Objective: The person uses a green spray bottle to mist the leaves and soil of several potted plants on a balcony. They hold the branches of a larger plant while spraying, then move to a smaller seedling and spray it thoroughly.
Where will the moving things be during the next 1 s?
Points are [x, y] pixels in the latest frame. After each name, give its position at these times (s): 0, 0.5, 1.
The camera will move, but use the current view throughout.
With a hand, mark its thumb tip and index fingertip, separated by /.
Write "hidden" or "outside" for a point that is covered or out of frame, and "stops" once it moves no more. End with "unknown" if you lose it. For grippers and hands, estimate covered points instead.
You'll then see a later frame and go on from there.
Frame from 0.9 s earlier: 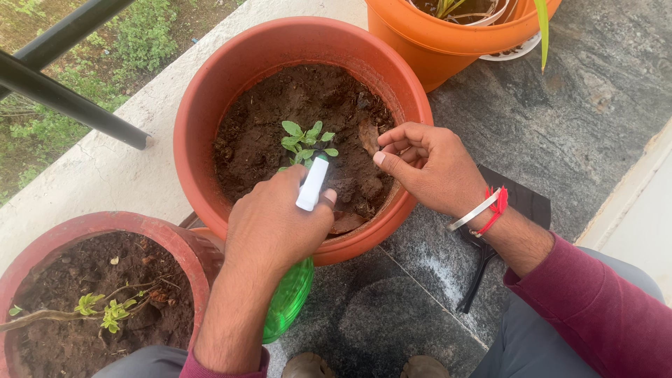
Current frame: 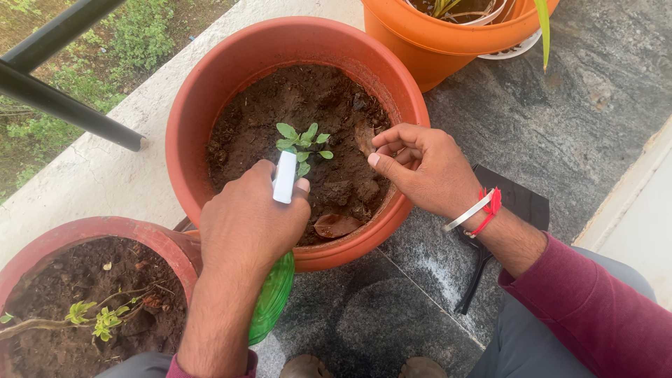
green spray bottle with white nozzle: [273, 279] [258, 272] [276, 280]
left hand: [301, 184]/[276, 191] [283, 179]/[265, 184] [312, 187]/[296, 195]

